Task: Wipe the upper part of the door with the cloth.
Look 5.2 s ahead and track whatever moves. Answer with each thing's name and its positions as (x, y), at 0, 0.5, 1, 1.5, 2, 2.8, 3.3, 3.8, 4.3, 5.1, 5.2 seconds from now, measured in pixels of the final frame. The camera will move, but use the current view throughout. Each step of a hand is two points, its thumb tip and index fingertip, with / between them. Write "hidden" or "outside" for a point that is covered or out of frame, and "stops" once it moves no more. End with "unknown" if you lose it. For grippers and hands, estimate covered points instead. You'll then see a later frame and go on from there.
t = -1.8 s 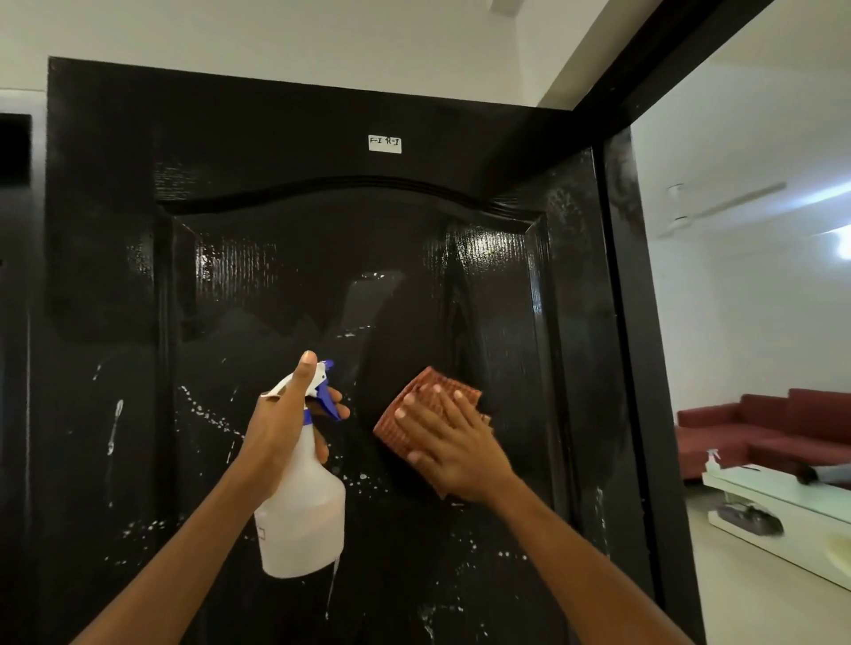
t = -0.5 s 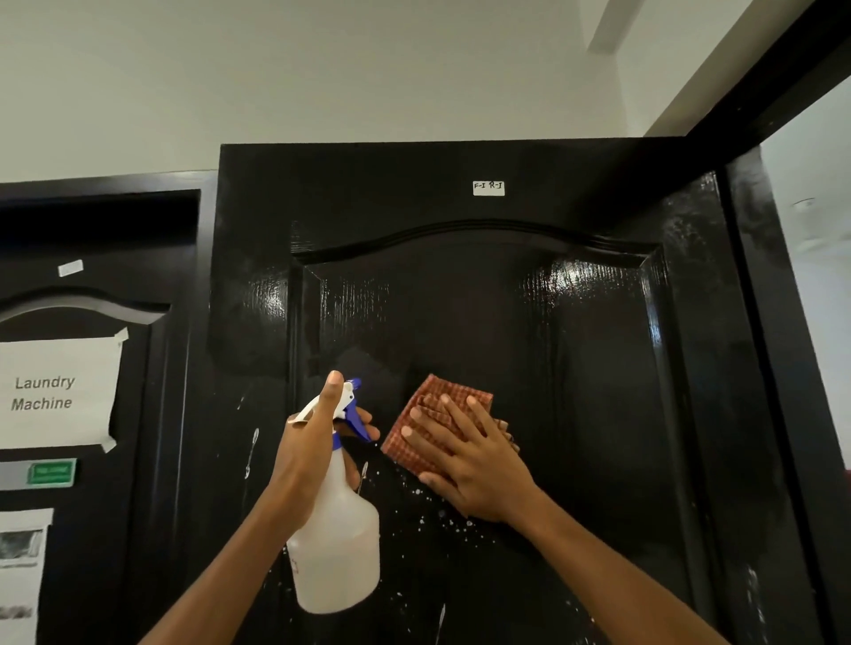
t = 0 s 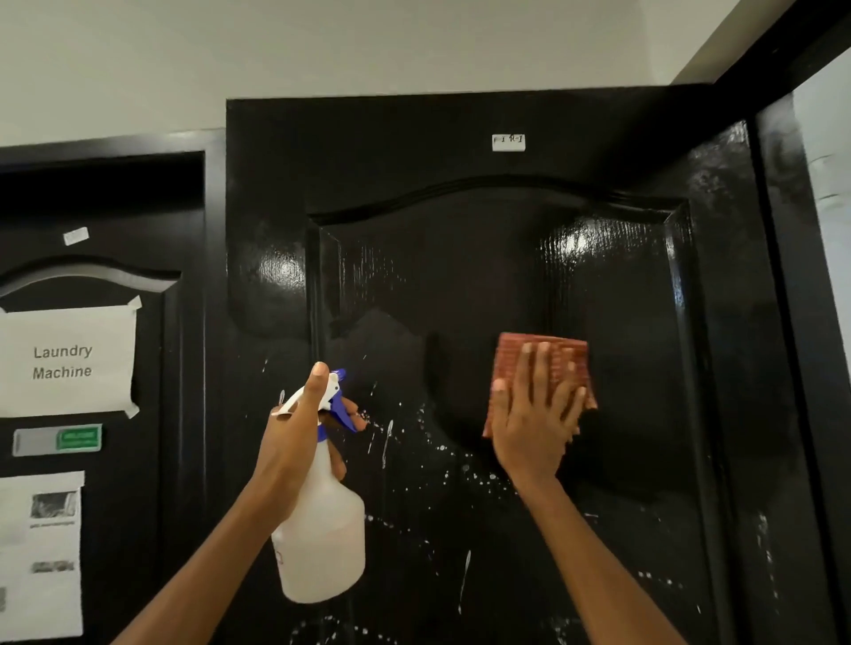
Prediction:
white spray bottle with blue trigger: (320, 501) (342, 565) (382, 578) (343, 571) (329, 510) (258, 505) (233, 505) (193, 528) (210, 548) (212, 568) (206, 571)
red checked cloth: (540, 382) (676, 508) (536, 519) (605, 517) (470, 292) (427, 301) (362, 482) (368, 315) (357, 443) (369, 468) (370, 389)
left hand: (316, 372)/(351, 406) (343, 430)/(376, 462) (381, 440)/(412, 479) (333, 434)/(368, 470) (323, 387)/(356, 420) (260, 367)/(296, 403) (231, 365)/(269, 401) (199, 384)/(240, 423) (217, 401)/(258, 439) (229, 424)/(261, 455) (226, 426)/(257, 458)
right hand: (504, 382)/(535, 347) (653, 488)/(699, 477) (529, 555)/(515, 501) (553, 498)/(597, 482) (446, 318)/(446, 276) (404, 324)/(404, 280) (366, 511)/(331, 486) (334, 345)/(340, 301) (352, 460)/(332, 422) (369, 490)/(343, 456) (358, 416)/(347, 373)

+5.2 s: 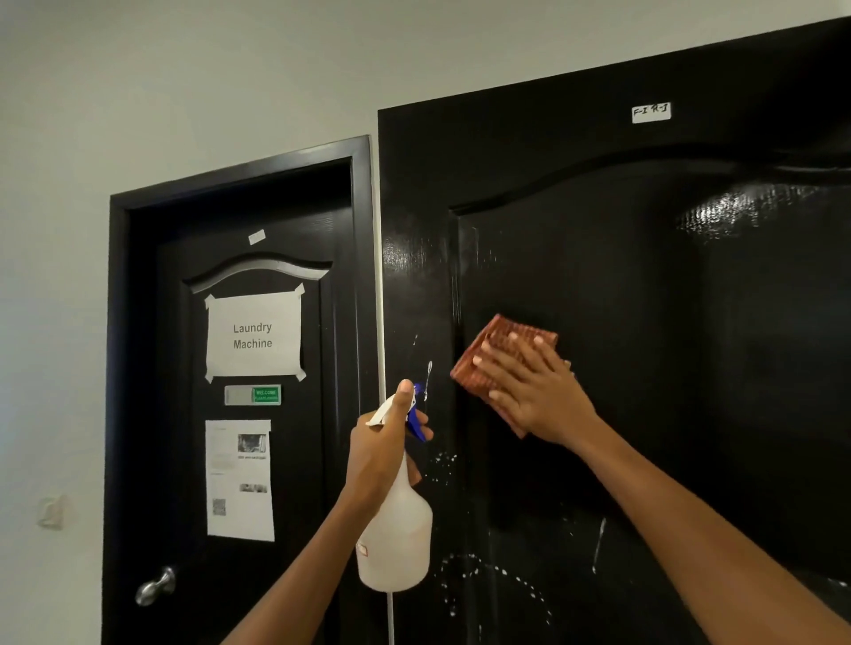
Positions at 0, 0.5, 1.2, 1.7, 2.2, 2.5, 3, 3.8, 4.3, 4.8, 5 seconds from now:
white spray bottle with blue trigger: (396, 500) (371, 475) (343, 505) (357, 515) (332, 508) (348, 556) (378, 589) (418, 584) (412, 594) (408, 563) (416, 585)
red checked cloth: (507, 368) (493, 364) (431, 281) (420, 448) (413, 282) (409, 472) (469, 403) (491, 426) (493, 519) (478, 362) (479, 497)
left hand: (405, 390)/(422, 419) (360, 370)/(381, 402) (338, 396)/(367, 421) (355, 406)/(373, 430) (323, 403)/(354, 424) (341, 446)/(367, 476) (375, 474)/(398, 496) (416, 467)/(436, 495) (413, 472)/(434, 501) (393, 448)/(421, 474) (408, 465)/(434, 493)
right hand: (497, 392)/(485, 354) (475, 394)/(474, 353) (412, 303)/(415, 265) (424, 478)/(399, 451) (391, 309)/(394, 272) (406, 534)/(385, 497) (462, 430)/(454, 389) (490, 450)/(476, 412) (495, 551)/(478, 504) (459, 382)/(469, 343) (467, 526)/(466, 477)

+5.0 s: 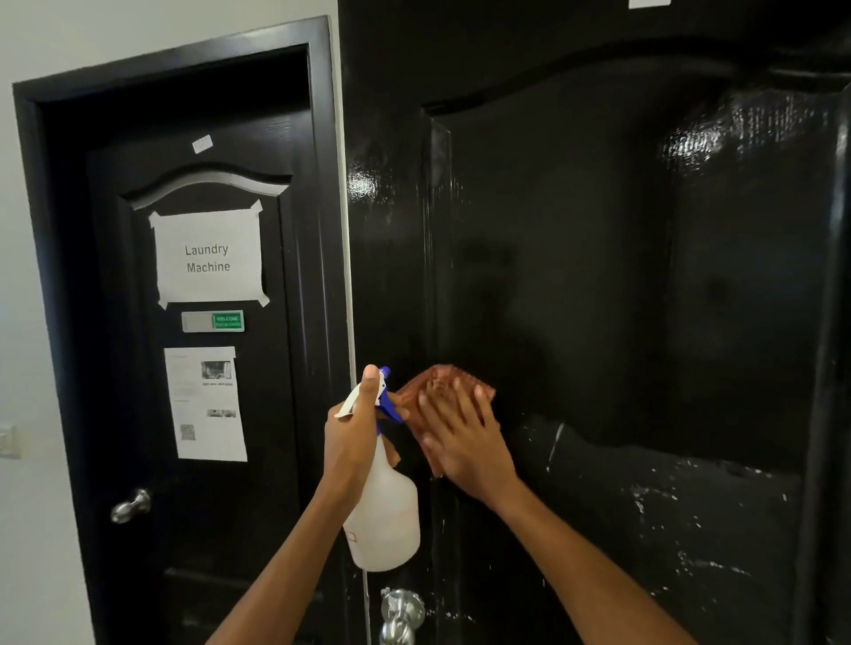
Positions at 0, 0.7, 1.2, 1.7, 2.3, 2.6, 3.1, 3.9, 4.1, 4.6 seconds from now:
white spray bottle with blue trigger: (380, 481) (423, 520) (367, 557) (358, 611) (324, 639) outside outside outside (389, 635) (418, 629)
red checked cloth: (443, 408) (660, 412) (455, 437) (456, 520) (380, 493) (378, 556) (489, 461) (475, 482) (574, 411) (565, 461)
left hand: (371, 374)/(398, 402) (413, 419)/(437, 446) (358, 454)/(382, 478) (352, 502)/(375, 526) (314, 542)/(336, 560) (310, 566)/(332, 581) (332, 553)/(356, 577) (383, 552)/(406, 574) (389, 525)/(413, 549) (410, 522)/(433, 544)
right hand: (431, 435)/(431, 391) (600, 416)/(640, 387) (433, 470)/(438, 428) (455, 552)/(441, 508) (382, 544)/(358, 503) (408, 600)/(366, 566) (453, 490)/(465, 450) (468, 499)/(474, 455) (554, 429)/(578, 396) (531, 481)/(543, 442)

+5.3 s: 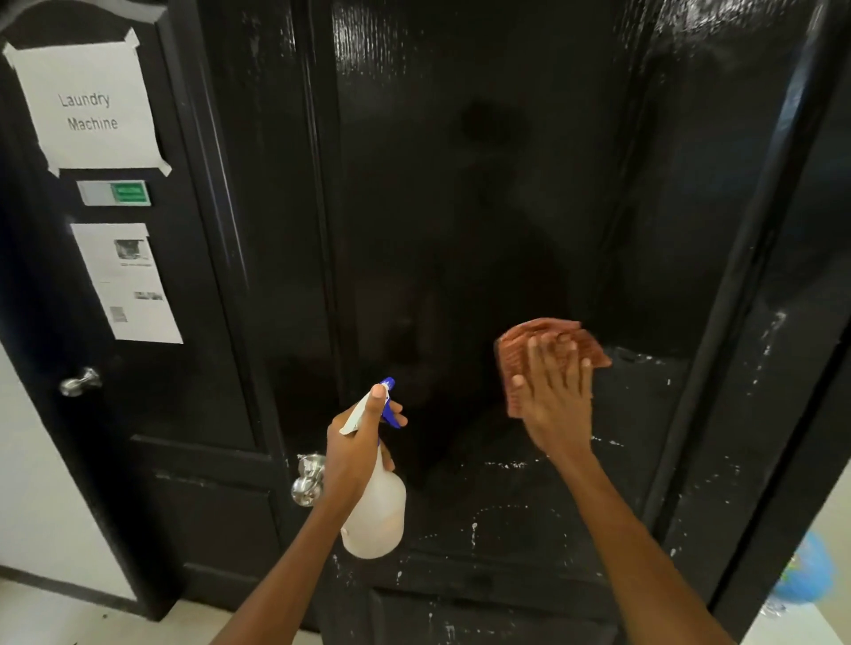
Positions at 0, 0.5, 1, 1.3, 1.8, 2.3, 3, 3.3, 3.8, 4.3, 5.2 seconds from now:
white spray bottle with blue trigger: (376, 479) (405, 471) (402, 460) (419, 467) (407, 500) (421, 512) (435, 516) (479, 519) (479, 517) (563, 485) (497, 537)
red checked cloth: (548, 360) (555, 385) (463, 375) (615, 351) (446, 463) (647, 398) (485, 483) (619, 424) (494, 476) (705, 325) (520, 477)
left hand: (379, 393)/(400, 416) (417, 375)/(429, 417) (416, 372)/(427, 402) (428, 383)/(443, 416) (416, 417)/(430, 444) (419, 429)/(437, 459) (427, 437)/(442, 463) (473, 441)/(485, 466) (473, 439)/(484, 461) (565, 404)/(574, 430) (499, 459)/(505, 475)
right hand: (534, 377)/(553, 339) (524, 406)/(537, 368) (453, 401)/(450, 358) (577, 358)/(615, 332) (460, 492)/(430, 464) (606, 400)/(649, 381) (508, 512)/(477, 478) (588, 444)/(594, 403) (510, 504)/(481, 474) (663, 338)/(693, 301) (511, 519)/(499, 472)

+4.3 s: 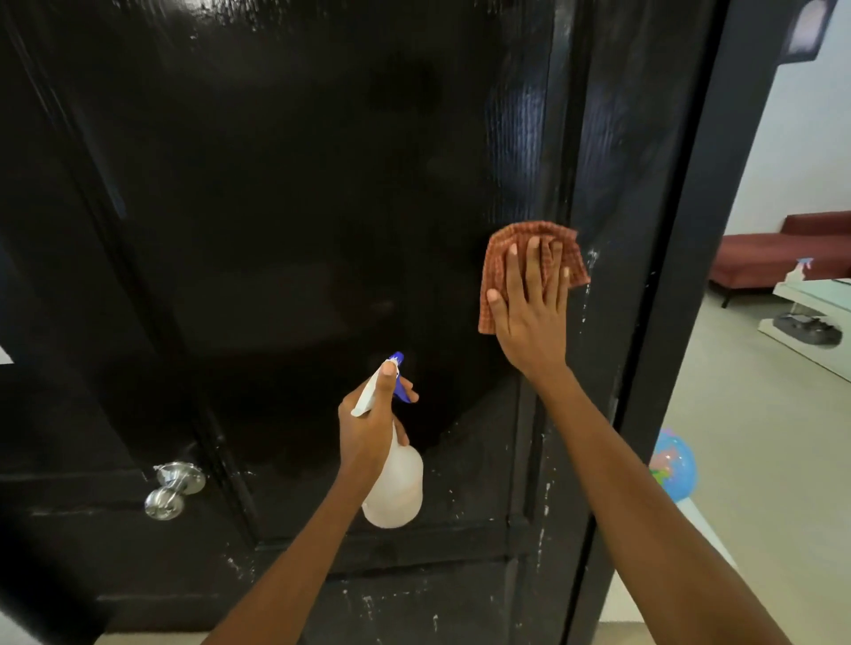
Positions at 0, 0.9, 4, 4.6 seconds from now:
white spray bottle with blue trigger: (394, 452) (338, 516) (376, 393) (442, 323)
red checked cloth: (531, 271) (398, 446) (524, 299) (609, 226)
left hand: (387, 370)/(409, 394) (338, 437)/(350, 451) (390, 296)/(413, 334) (458, 204)/(477, 253)
right hand: (496, 290)/(519, 249) (393, 488)/(375, 445) (495, 284)/(536, 265) (561, 236)/(603, 196)

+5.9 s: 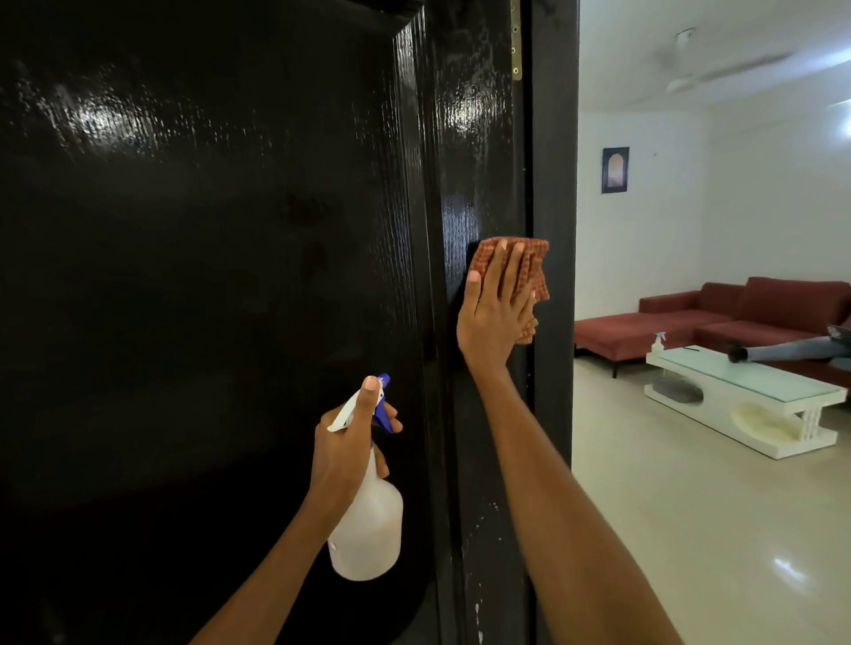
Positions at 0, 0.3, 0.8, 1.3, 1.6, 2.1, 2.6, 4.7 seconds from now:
white spray bottle with blue trigger: (368, 488) (382, 541) (364, 563) (370, 538) (372, 523) (376, 524) (378, 603) outside
red checked cloth: (508, 282) (503, 497) (461, 344) (477, 457) (476, 440) (465, 315) (476, 543) (462, 526)
left hand: (371, 385)/(392, 416) (381, 439)/(402, 468) (359, 465)/(384, 495) (373, 436)/(391, 468) (362, 425)/(384, 451) (368, 431)/(391, 454) (376, 511)/(393, 536) (374, 570)/(393, 596)
right hand: (477, 292)/(509, 265) (478, 483)/(514, 471) (432, 368)/(441, 332) (448, 473)/(456, 435) (444, 449)/(462, 413) (428, 330)/(440, 296) (453, 567)/(462, 530) (436, 521)/(468, 498)

